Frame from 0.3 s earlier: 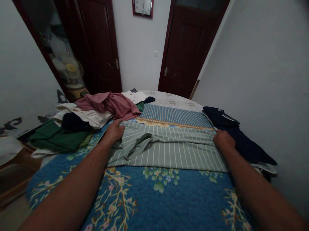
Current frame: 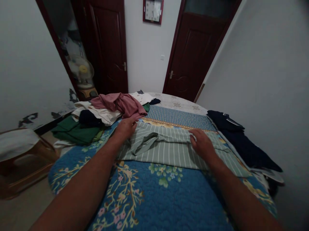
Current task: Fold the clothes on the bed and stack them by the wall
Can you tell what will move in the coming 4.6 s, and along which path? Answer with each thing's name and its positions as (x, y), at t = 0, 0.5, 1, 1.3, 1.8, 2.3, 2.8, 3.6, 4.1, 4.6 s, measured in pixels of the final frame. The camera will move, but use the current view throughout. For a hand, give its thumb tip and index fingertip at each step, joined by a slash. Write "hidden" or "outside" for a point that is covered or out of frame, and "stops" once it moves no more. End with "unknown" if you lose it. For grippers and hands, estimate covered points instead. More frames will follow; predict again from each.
left hand: (136, 125)/(138, 122) (138, 139)/(142, 137) (145, 147)/(147, 140) (145, 151)/(148, 144) (143, 144)/(144, 142) (137, 142)/(141, 142) (151, 146)/(149, 134) (149, 144)/(142, 130) (151, 133)/(149, 125) (153, 135)/(143, 124)
right hand: (192, 137)/(188, 133) (160, 148)/(160, 149) (158, 152)/(160, 153) (159, 148)/(159, 141) (158, 151)/(156, 150) (161, 152)/(157, 149) (163, 144)/(166, 137) (211, 144)/(216, 142) (193, 139)/(191, 135) (197, 132)/(203, 130)

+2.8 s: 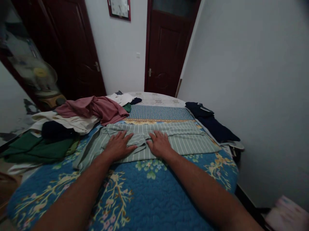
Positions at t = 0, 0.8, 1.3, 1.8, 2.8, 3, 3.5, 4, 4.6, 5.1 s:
green shirt with white stripes: (152, 140) (151, 140) (152, 140) (150, 142) (159, 141) (160, 141) (161, 142) (159, 141) (157, 141) (156, 140)
left hand: (136, 146)/(133, 134) (134, 145)/(126, 132) (135, 133)/(132, 125) (137, 134)/(125, 125) (134, 134)/(124, 126) (139, 138)/(131, 131) (123, 160)/(127, 146) (122, 147)/(126, 145) (133, 140)/(128, 143) (135, 140)/(137, 138)
right hand: (147, 142)/(150, 134) (190, 132)/(194, 129) (175, 131)/(173, 128) (178, 124)/(183, 121) (174, 132)/(175, 127) (175, 131)/(176, 127) (175, 131)/(176, 127) (175, 131)/(176, 127) (175, 131)/(176, 127) (172, 132)/(171, 128)

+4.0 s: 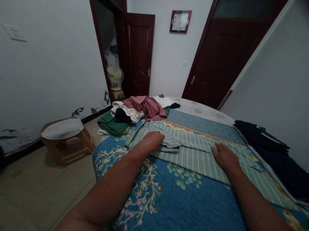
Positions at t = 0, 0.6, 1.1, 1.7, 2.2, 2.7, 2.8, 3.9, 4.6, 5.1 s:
green shirt with white stripes: (192, 151) (191, 150) (190, 149) (185, 148) (182, 147) (178, 146) (178, 146) (177, 145) (181, 146) (184, 145)
left hand: (159, 142)/(162, 141) (170, 140)/(164, 141) (171, 140)/(172, 139) (175, 141)/(171, 130) (176, 142)/(168, 129) (175, 143)/(174, 133) (175, 143)/(174, 133) (174, 142)/(171, 132) (164, 140)/(158, 129) (157, 142)/(157, 135)
right hand: (213, 147)/(216, 144) (213, 147)/(216, 144) (210, 147)/(209, 143) (193, 149)/(197, 142) (228, 150)/(233, 149) (179, 137)/(181, 132) (179, 135)/(182, 131) (237, 142)/(239, 142) (236, 154)/(245, 154) (258, 162)/(261, 168)

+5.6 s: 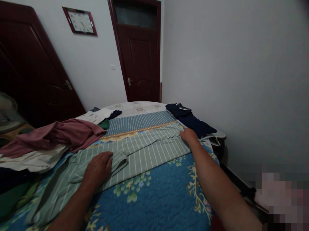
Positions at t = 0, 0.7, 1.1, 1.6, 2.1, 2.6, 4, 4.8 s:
green shirt with white stripes: (130, 154) (122, 160) (116, 162) (115, 163) (113, 164) stops
left hand: (112, 158)/(114, 155) (113, 158)/(115, 155) (113, 158)/(115, 155) (113, 159)/(115, 155) (113, 159)/(115, 155) (114, 159)/(116, 155) (113, 159)/(115, 155) (149, 172)/(151, 170)
right hand: (182, 131)/(184, 133) (165, 132)/(166, 132) (152, 143)/(151, 138) (139, 147)/(140, 141) (150, 143)/(142, 138) (147, 146)/(145, 141) (136, 145)/(134, 139) (156, 130)/(156, 131)

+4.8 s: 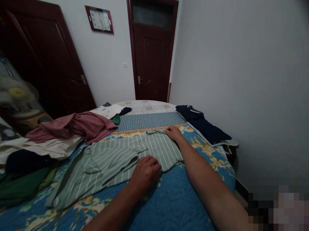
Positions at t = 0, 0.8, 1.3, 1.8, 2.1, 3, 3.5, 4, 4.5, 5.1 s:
green shirt with white stripes: (123, 159) (124, 158) (124, 160) (126, 160) (121, 161) (129, 157) (132, 156) (111, 164) (107, 164) (108, 165)
left hand: (159, 172)/(161, 170) (156, 169)/(156, 172) (157, 171)/(156, 174) (155, 170)/(154, 174) (143, 158)/(145, 159) (113, 148)/(115, 145) (112, 150)/(116, 148) (117, 148)/(119, 149) (118, 151)/(122, 157) (113, 157)/(116, 149)
right hand: (166, 130)/(166, 131) (167, 130)/(167, 133) (167, 126)/(166, 128) (164, 127)/(160, 126) (151, 141)/(146, 135) (172, 142)/(174, 147) (168, 139)/(166, 136) (135, 143)/(136, 135) (119, 155)/(121, 144) (127, 147)/(126, 142)

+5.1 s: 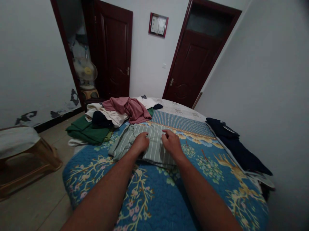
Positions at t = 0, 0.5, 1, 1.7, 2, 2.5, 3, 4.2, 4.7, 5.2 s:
green shirt with white stripes: (144, 144) (143, 145) (143, 143) (142, 143) (143, 143) (144, 143) (142, 140) (178, 148) (160, 143) (157, 141)
left hand: (148, 139)/(150, 134) (154, 140)/(159, 133) (157, 141)/(155, 134) (157, 141)/(154, 134) (157, 142)/(154, 134) (153, 142)/(153, 134) (149, 141)/(152, 135) (152, 142)/(152, 140) unknown
right hand: (163, 136)/(161, 131) (161, 141)/(162, 135) (162, 132)/(164, 130) (163, 147)/(166, 138) (162, 168)/(166, 153) (175, 147)/(176, 142) (167, 140)/(166, 140) (196, 140)/(196, 141) (160, 129)/(161, 130) (160, 145)/(162, 136)

